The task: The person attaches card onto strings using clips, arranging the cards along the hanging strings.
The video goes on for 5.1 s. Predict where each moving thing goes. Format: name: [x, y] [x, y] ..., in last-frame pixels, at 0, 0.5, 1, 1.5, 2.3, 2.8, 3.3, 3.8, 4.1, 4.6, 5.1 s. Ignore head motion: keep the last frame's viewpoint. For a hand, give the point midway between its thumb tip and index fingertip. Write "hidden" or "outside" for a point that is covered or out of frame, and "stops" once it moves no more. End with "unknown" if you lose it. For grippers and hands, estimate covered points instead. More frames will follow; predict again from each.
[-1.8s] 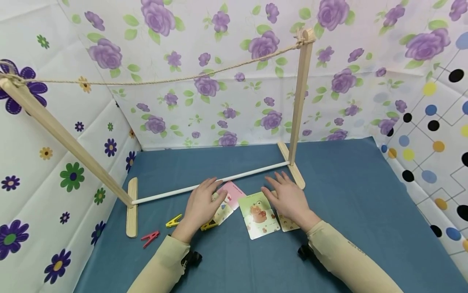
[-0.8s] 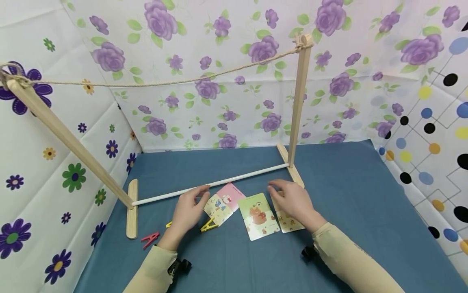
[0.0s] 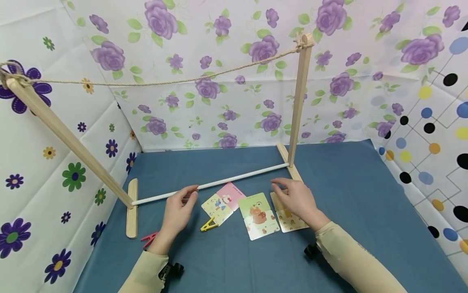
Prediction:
left hand: [196, 188] [181, 185] [161, 182] [137, 184] [112, 188] [112, 185] [113, 181] [118, 183] [119, 184] [120, 183] [123, 181]
right hand: [268, 182] [270, 177] [276, 171] [285, 160] [293, 149] [290, 144] [288, 143] [286, 146] [286, 147] [288, 147] [290, 147]

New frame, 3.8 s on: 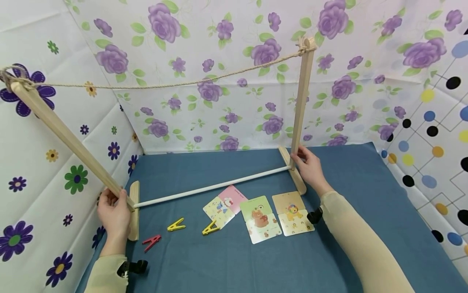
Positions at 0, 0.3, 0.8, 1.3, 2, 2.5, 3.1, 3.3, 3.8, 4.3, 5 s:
wooden hanging rack with string and white crossbar: [215, 186] [215, 186] [216, 186] [217, 185] [224, 183] [230, 181] [238, 179] [242, 177] [250, 176] stops
left hand: [120, 185] [121, 186] [122, 185] [125, 183] [133, 176] [140, 173] [152, 168] [156, 166] [166, 162] stops
right hand: [288, 149] [288, 150] [289, 150] [292, 149] [300, 149] [306, 150] [316, 151] [320, 151] [330, 152] stops

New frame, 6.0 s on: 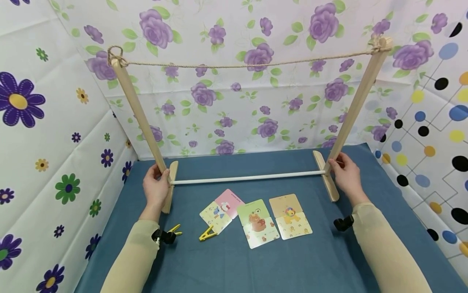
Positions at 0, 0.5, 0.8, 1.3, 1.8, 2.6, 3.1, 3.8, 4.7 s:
left hand: [163, 165] [164, 169] [165, 173] [167, 181] [173, 182] [178, 184] [188, 186] [196, 189] [208, 199]
right hand: [326, 154] [327, 155] [326, 158] [325, 164] [325, 167] [324, 170] [318, 175] [310, 182] [302, 190]

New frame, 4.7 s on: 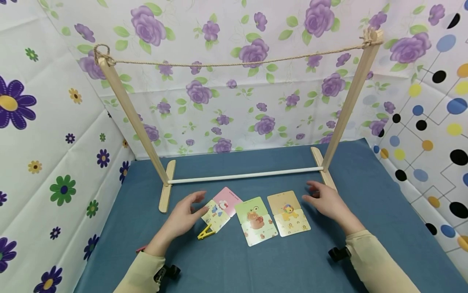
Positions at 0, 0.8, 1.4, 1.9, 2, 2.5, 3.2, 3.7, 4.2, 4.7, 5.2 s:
left hand: [206, 198] [219, 214] [223, 224] [221, 226] [221, 225] [219, 224] [219, 224] [219, 223] [218, 223] [214, 227] [214, 227]
right hand: [300, 187] [292, 198] [288, 206] [284, 208] [283, 208] [282, 207] [279, 205] [277, 205] [282, 204] [286, 212] [285, 208]

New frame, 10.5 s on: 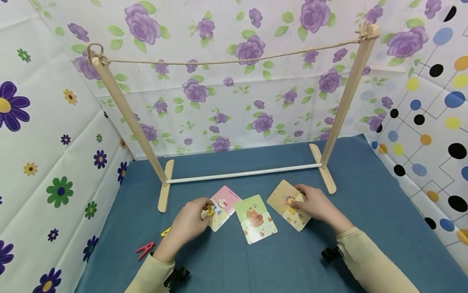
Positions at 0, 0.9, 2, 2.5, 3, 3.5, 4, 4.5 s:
orange cartoon lion card: [290, 204] [292, 199] [302, 168] [303, 153] [307, 140] [305, 131] [309, 117] [309, 103]
yellow clothespin: [210, 211] [214, 203] [228, 184] [241, 161] [251, 131] [262, 105] [272, 74] [293, 44]
left hand: [210, 209] [213, 200] [223, 180] [234, 156] [244, 127] [253, 100] [263, 70] [286, 43]
right hand: [288, 194] [290, 191] [303, 164] [304, 149] [307, 137] [306, 130] [308, 116] [309, 102]

